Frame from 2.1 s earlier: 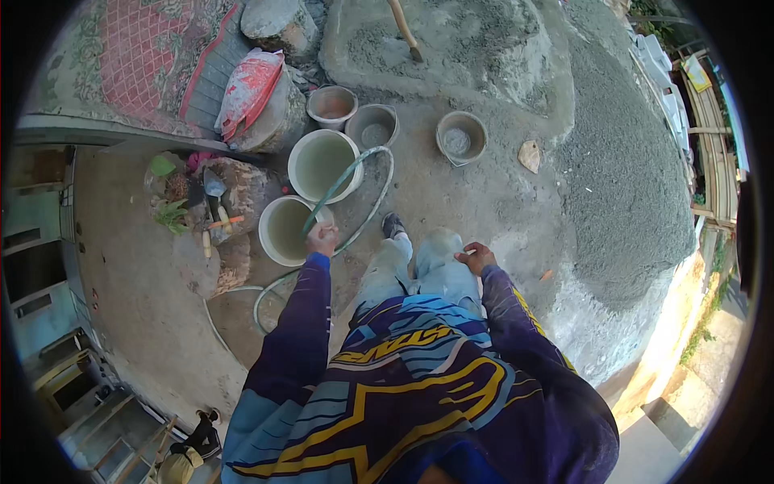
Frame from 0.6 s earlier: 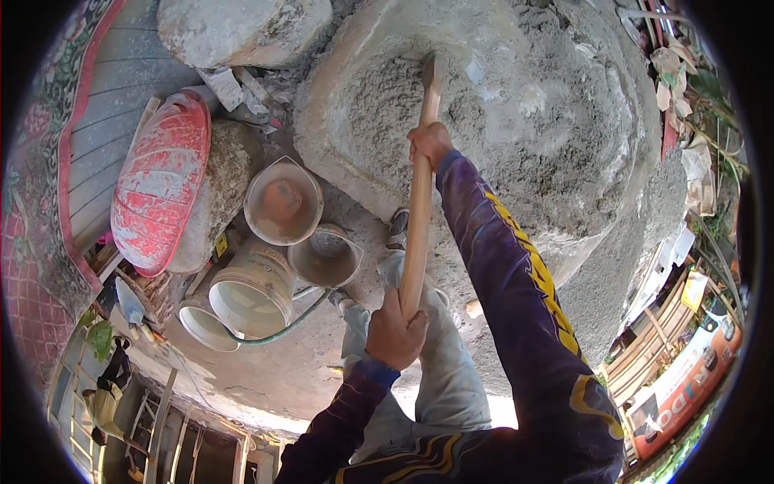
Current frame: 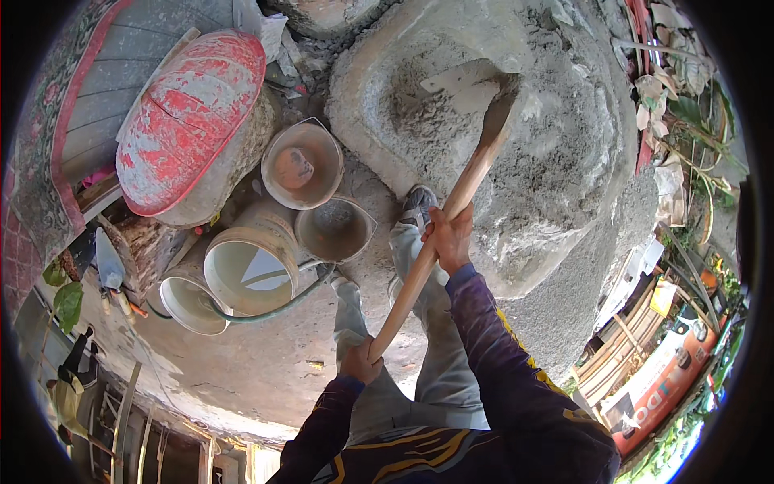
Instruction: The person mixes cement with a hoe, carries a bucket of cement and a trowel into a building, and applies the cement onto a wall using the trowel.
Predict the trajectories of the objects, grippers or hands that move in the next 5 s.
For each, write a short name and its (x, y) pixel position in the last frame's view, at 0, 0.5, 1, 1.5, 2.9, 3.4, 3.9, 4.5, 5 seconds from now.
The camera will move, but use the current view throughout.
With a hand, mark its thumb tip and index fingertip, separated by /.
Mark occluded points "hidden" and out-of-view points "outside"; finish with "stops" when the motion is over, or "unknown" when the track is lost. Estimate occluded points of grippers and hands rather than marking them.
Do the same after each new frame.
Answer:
hoe with wooden handle: (445, 218) (464, 179) (523, 107) (478, 192) (491, 144) (460, 99) (421, 198) (454, 263) (467, 203)
left hand: (383, 355)/(375, 346) (431, 326)/(421, 311) (506, 194)/(497, 186) (462, 317)/(443, 308) (450, 266)/(440, 250) (439, 204)/(427, 188) (409, 331)/(396, 320) (387, 379)/(380, 369) (421, 330)/(413, 316)
right hand: (434, 207)/(452, 206) (441, 170)/(453, 172) (504, 79)/(507, 86) (442, 173)/(443, 177) (485, 110)/(487, 113) (460, 58)/(460, 62) (413, 148)/(415, 154) (455, 234)/(464, 231) (453, 173)/(457, 174)

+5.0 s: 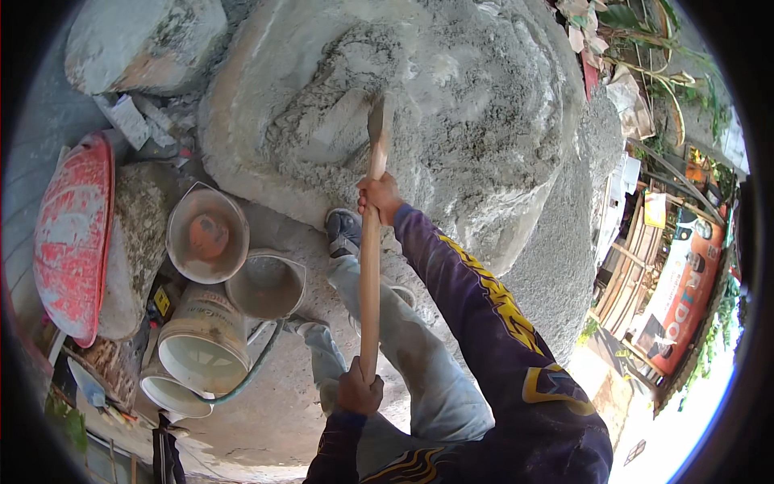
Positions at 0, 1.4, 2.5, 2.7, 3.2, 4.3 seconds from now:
hoe with wooden handle: (373, 224) (326, 293) (371, 89) (362, 144) (419, 202) (500, 434)
left hand: (378, 376)/(365, 363) (299, 427)/(287, 416) (384, 211)/(372, 202) (380, 303)/(363, 294) (545, 379)/(466, 329) outside
right hand: (360, 184)/(367, 183) (331, 231)/(338, 231) (358, 29)/(363, 34) (353, 98)/(356, 104) (367, 146)/(372, 149) (474, 338)/(477, 344)

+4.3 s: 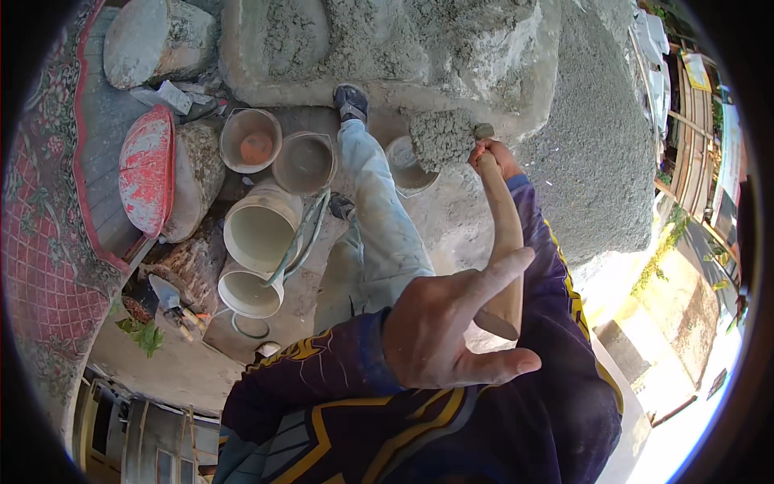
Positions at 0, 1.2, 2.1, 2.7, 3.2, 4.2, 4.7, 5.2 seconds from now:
hoe with wooden handle: (498, 200) (394, 75) (301, 106) (333, 105) outside (344, 116) (342, 69) outside
left hand: (521, 363)/(510, 251) (345, 171)/(329, 160) (239, 186)/(235, 165) (348, 219)/(338, 213) (343, 62)/(333, 62) (381, 247)/(370, 241) (377, 166)/(368, 161) (372, 43)/(365, 39)
right hand: (476, 140)/(481, 145) (412, 47)/(415, 50) (334, 75)/(334, 78) (326, 75)/(332, 76) outside (328, 89)/(335, 84) (328, 48)/(334, 44) outside

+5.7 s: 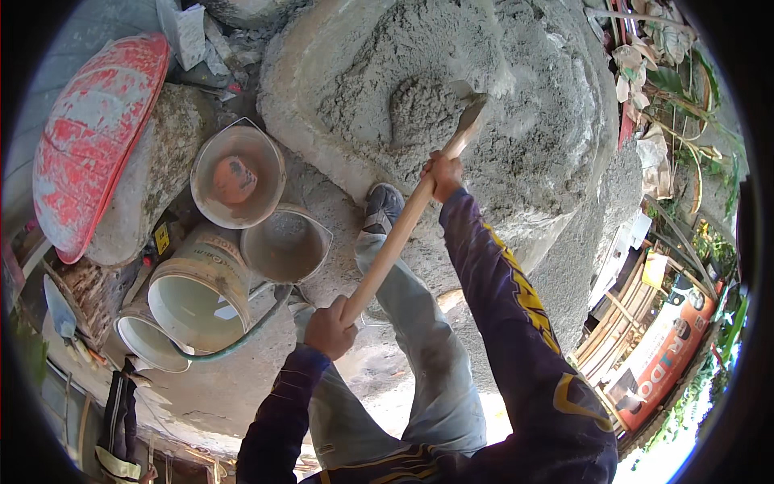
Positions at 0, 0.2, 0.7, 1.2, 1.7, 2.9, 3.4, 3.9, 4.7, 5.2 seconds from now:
hoe with wooden handle: (414, 208) (391, 244) (434, 180) (481, 104) (470, 210) (473, 420) (386, 419) (449, 358) hidden hidden
left hand: (354, 324)/(347, 308) (316, 373)/(312, 359) (423, 327)/(411, 313) (474, 197)/(461, 187) (580, 365)/(519, 286) outside outside/(269, 476) outside/(421, 467) (291, 440)/(284, 434) (307, 447)/(301, 442)
right hand: (434, 154)/(436, 156) (394, 212)/(406, 211) (432, 125)/(434, 126) (474, 32)/(473, 36) (433, 137)/(438, 141) (477, 362)/(480, 367) (429, 389)/(428, 392) (497, 294)/(497, 296) (380, 342)/(376, 339) (422, 308)/(413, 308)

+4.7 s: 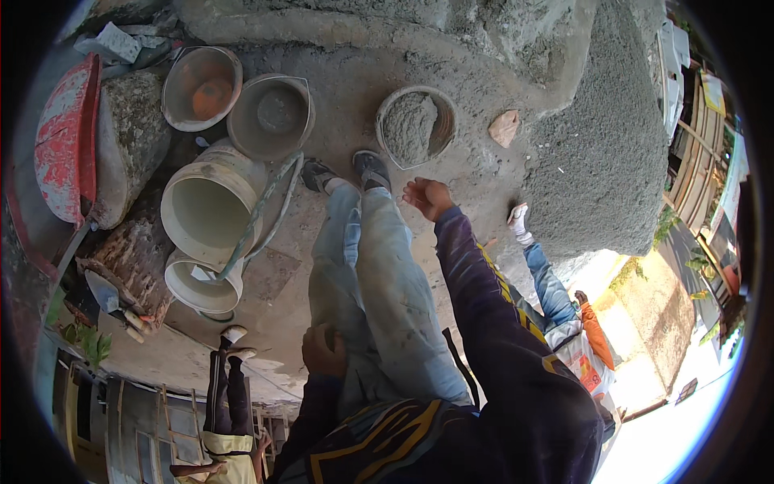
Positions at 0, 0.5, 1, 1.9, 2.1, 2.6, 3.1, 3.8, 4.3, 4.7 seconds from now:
small grey cement bucket: (415, 126) (415, 124) (416, 127) (331, 367) (327, 364) (314, 404) (282, 371) (345, 357) (416, 356) (413, 364)
pointed steel trowel: (106, 298) (106, 298) (106, 298) (106, 298) (106, 298) (106, 298) (111, 288) (260, 396) (314, 391) (290, 408)
left hand: (338, 333)/(328, 327) (365, 340)/(357, 336) (393, 339)/(386, 337) (344, 364)/(360, 351) (333, 377)/(342, 365) (271, 414)/(270, 413) (268, 413)/(267, 416) (344, 367)/(352, 362) (419, 360)/(423, 349) (430, 364)/(425, 363)
right hand: (420, 180)/(416, 179) (454, 124)/(443, 127) (461, 113)/(441, 121) (361, 388)/(352, 373) (296, 387)/(289, 375) (143, 295)/(144, 290) (130, 299)/(135, 280) (286, 389)/(283, 375) (330, 385)/(325, 381) (292, 406)/(288, 405)

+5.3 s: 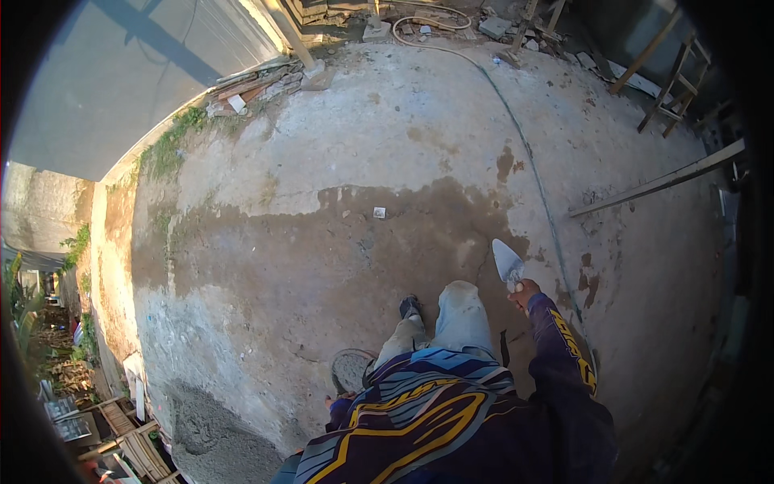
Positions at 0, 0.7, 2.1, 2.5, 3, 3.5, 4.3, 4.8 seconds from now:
small grey cement bucket: (354, 370) (359, 131) outside outside outside outside outside outside
pointed steel trowel: (508, 266) (510, 57) hidden outside outside outside hidden hidden
left hand: (322, 397)/(336, 398) (317, 142)/(329, 144) outside outside outside outside outside outside
right hand: (511, 292)/(517, 287) (517, 75)/(520, 75) outside outside outside outside outside outside

